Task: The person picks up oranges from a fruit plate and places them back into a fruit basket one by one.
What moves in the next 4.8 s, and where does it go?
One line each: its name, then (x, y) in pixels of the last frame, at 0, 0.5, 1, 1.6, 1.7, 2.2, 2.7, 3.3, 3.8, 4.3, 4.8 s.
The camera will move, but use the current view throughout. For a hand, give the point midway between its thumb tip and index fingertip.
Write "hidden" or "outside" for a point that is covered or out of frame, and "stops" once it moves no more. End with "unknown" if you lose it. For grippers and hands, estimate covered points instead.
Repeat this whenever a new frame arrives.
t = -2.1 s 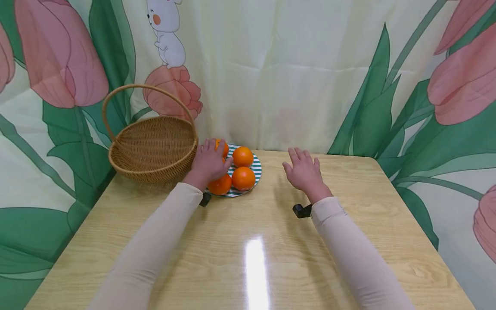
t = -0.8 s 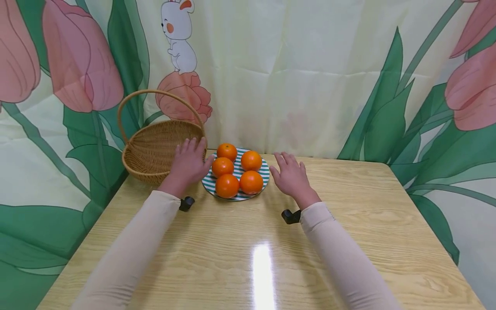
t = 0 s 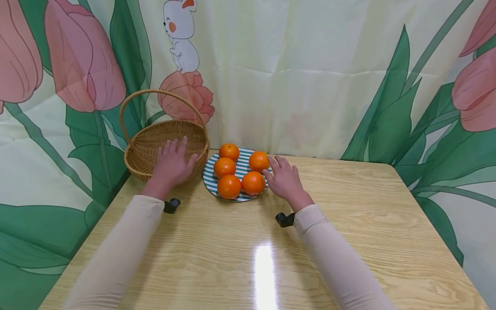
orange: (253, 183) (253, 183) (253, 183) (253, 183) (253, 183) (253, 183) (253, 183) (252, 183) (252, 180) (250, 171) (239, 163)
right hand: (268, 164) (264, 165) (259, 166) (252, 171) (252, 171) (252, 173) (251, 176) (248, 183) (249, 180) (246, 170) (236, 160)

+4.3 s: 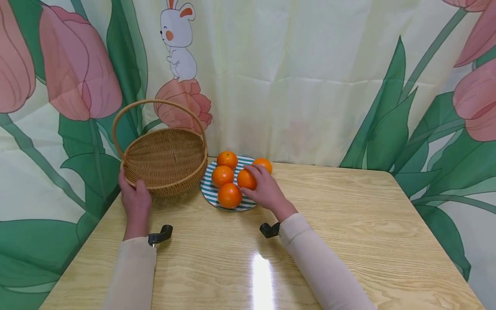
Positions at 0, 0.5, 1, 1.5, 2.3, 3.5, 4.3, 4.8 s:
orange: (248, 179) (237, 172) (222, 165) (206, 161) (189, 161) (178, 170) (169, 179) (169, 179)
right hand: (245, 179) (234, 169) (219, 162) (203, 158) (184, 157) (171, 169) (173, 172) (185, 170)

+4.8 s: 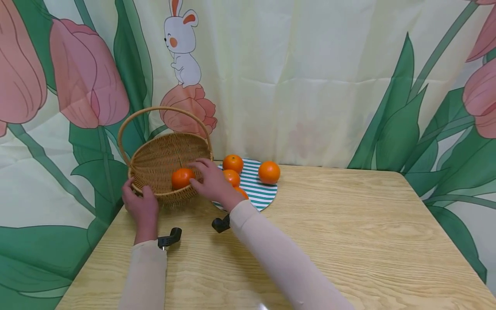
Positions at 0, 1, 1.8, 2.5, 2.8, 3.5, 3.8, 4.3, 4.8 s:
orange: (238, 197) (238, 197) (232, 200) (231, 201) (227, 197) (216, 184) (211, 180) (202, 173) (194, 170)
right hand: (190, 173) (220, 183) (229, 200) (229, 199) (226, 195) (215, 183) (211, 179) (203, 171) (196, 167)

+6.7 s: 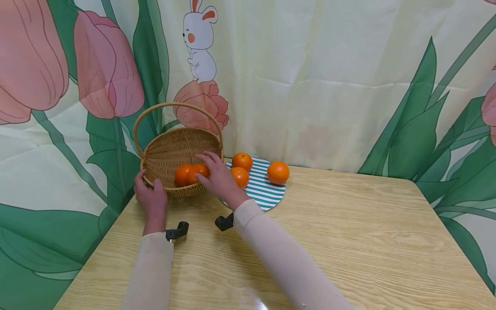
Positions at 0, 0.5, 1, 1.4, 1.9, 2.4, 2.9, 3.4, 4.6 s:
orange: (239, 177) (239, 177) (239, 177) (239, 177) (239, 177) (239, 178) (238, 172) (236, 165) (206, 155)
right hand: (196, 165) (205, 167) (217, 168) (226, 168) (229, 174) (234, 176) (235, 170) (233, 164) (204, 154)

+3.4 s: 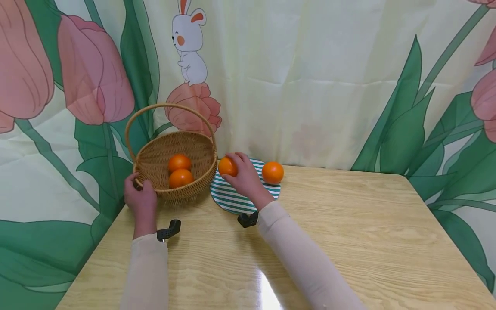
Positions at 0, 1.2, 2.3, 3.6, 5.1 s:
orange: (229, 167) (197, 159) (193, 176) (190, 180) (190, 180)
orange: (273, 173) (273, 173) (273, 173) (271, 171) (247, 171)
right hand: (226, 165) (196, 157) (198, 169) (263, 167) (243, 170)

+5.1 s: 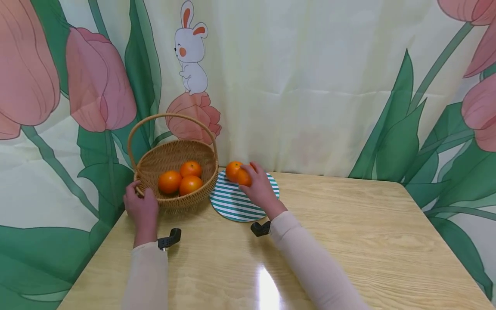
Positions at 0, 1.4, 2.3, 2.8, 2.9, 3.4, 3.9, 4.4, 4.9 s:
orange: (246, 177) (211, 164) (195, 171) (192, 173) (191, 173) (180, 187) (168, 190) stops
right hand: (242, 176) (207, 165) (191, 170) (187, 174) (187, 174) (188, 178) (204, 177) (220, 173) (230, 168)

